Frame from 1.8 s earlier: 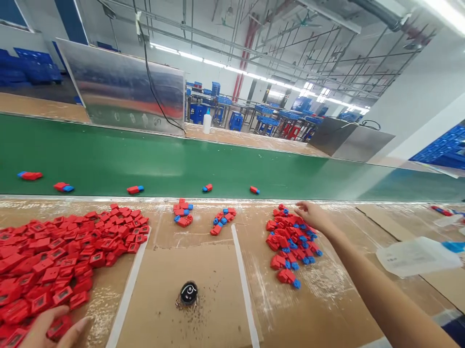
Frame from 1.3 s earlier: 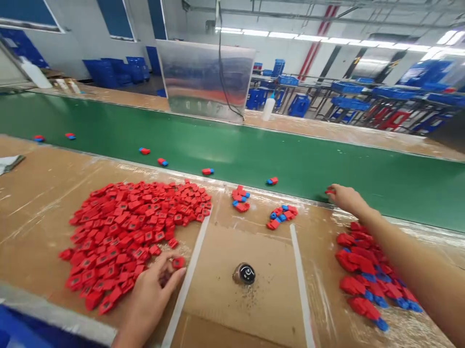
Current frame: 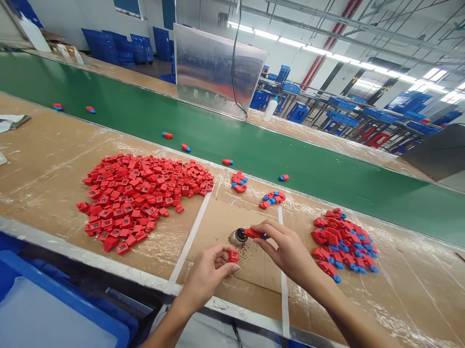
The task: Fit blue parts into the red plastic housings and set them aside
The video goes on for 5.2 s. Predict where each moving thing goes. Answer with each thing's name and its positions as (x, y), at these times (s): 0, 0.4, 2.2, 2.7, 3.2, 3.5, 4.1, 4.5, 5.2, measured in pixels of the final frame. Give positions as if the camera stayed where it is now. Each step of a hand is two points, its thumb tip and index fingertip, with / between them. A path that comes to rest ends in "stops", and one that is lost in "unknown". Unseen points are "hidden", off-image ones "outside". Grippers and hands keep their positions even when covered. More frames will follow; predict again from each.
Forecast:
red and blue plastic piece: (254, 233) (247, 257) hidden hidden hidden hidden hidden hidden hidden
red and blue plastic piece: (284, 178) (284, 178) (284, 178) (307, 161) (274, 227) (259, 234) (251, 234) (251, 242) (238, 259)
red plastic housing: hidden hidden hidden (189, 224) (211, 241) (221, 255) (227, 254) (233, 258) (229, 261)
right hand: (256, 238)/(251, 234) (249, 262)/(242, 254) (319, 180)/(322, 185) (304, 186)/(306, 184) (270, 234)/(261, 228) (257, 238)/(251, 231) (252, 238)/(245, 234) (253, 247)/(244, 237) (243, 264)/(233, 261)

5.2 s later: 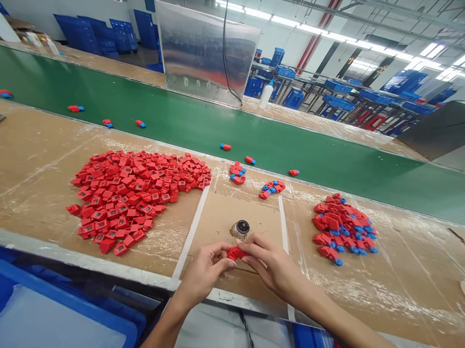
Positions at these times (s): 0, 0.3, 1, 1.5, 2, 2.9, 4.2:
red and blue plastic piece: (294, 172) (294, 172) (294, 172) (306, 176) (297, 200) (254, 223) (249, 244)
red plastic housing: hidden hidden hidden hidden hidden (217, 245) (237, 252)
left hand: (236, 260)/(240, 254) (235, 259)/(239, 256) (209, 178)/(204, 176) (199, 184)/(195, 182) (199, 188)/(198, 189) (229, 252)/(225, 248) (243, 261)/(242, 251)
right hand: (245, 256)/(235, 254) (244, 257)/(232, 254) (357, 196)/(348, 192) (307, 173)/(305, 172) (302, 196)/(294, 194) (258, 228)/(253, 221) (253, 251)/(247, 241)

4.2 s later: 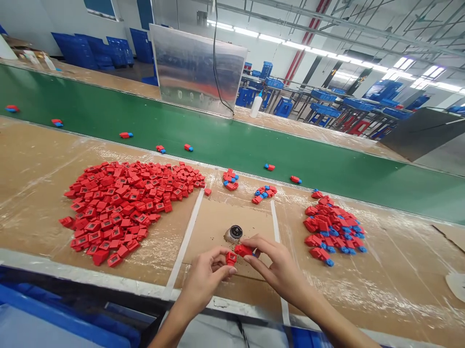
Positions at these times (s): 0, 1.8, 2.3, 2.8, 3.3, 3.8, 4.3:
red and blue plastic piece: (295, 180) (292, 166) (278, 173) (270, 202) stops
red and blue plastic piece: (188, 147) (188, 147) (188, 147) (188, 147) (239, 162) (274, 226) (270, 248)
right hand: (246, 256)/(240, 246) (294, 169)/(295, 168) (278, 179)/(273, 175) (234, 164)/(230, 158) (238, 165)/(234, 160) (278, 227)/(265, 221) (275, 248)/(264, 242)

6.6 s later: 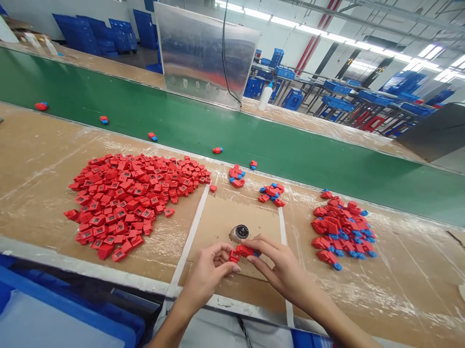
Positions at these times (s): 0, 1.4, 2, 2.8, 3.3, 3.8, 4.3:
red and blue plastic piece: (254, 164) (254, 164) (273, 174) (258, 228) (253, 227) (251, 229) (248, 240)
red plastic housing: (213, 188) (212, 182) (202, 197) (214, 233) (219, 240) (233, 247) (235, 251)
left hand: (239, 266)/(237, 256) (216, 184)/(211, 181) (206, 200)/(203, 200) (220, 237)/(217, 228) (224, 245)/(221, 231) (238, 254)/(236, 243) (240, 258)/(239, 248)
right hand: (251, 256)/(240, 245) (358, 201)/(350, 196) (274, 170)/(277, 171) (265, 232)/(259, 224) (257, 230)/(250, 223) (254, 233)/(246, 226) (250, 246)/(241, 235)

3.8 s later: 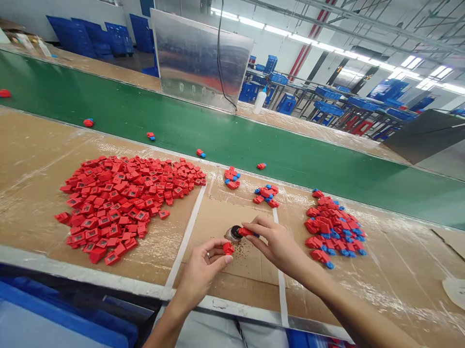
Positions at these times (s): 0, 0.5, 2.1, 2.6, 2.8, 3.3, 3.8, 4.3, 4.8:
red and blue plastic piece: (247, 231) (243, 242) hidden hidden hidden hidden hidden hidden hidden
red and blue plastic piece: (262, 166) (262, 166) (262, 166) (293, 155) (290, 154) (285, 233) (250, 233) (245, 235) (244, 241)
red plastic housing: (164, 214) (164, 214) hidden (160, 218) (176, 221) (209, 238) (214, 248) (221, 247) (225, 252)
right hand: (248, 234)/(241, 227) (245, 247)/(236, 236) (352, 202)/(347, 202) (289, 173)/(288, 172) (291, 170)/(291, 176) (279, 233)/(275, 226) (251, 235)/(246, 228) (247, 237)/(242, 235) (246, 245)/(240, 239)

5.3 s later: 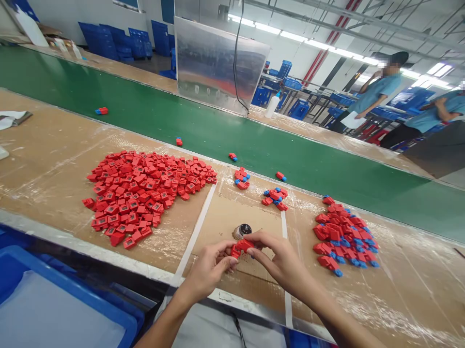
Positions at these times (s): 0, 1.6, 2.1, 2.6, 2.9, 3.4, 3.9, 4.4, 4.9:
red and blue plastic piece: (280, 176) (280, 176) (310, 183) (304, 210) (270, 224) (254, 227) (254, 225) (257, 247) (251, 255)
red plastic housing: hidden hidden (191, 199) (194, 206) (214, 224) (236, 245) (236, 245) (240, 253) (241, 256)
right hand: (248, 249)/(243, 242) (317, 184)/(315, 179) (308, 186)/(307, 185) (302, 213)/(295, 208) (274, 227)/(265, 219) (257, 230)/(250, 226) (257, 228)/(250, 225) (259, 247)/(253, 240) (253, 258)/(246, 253)

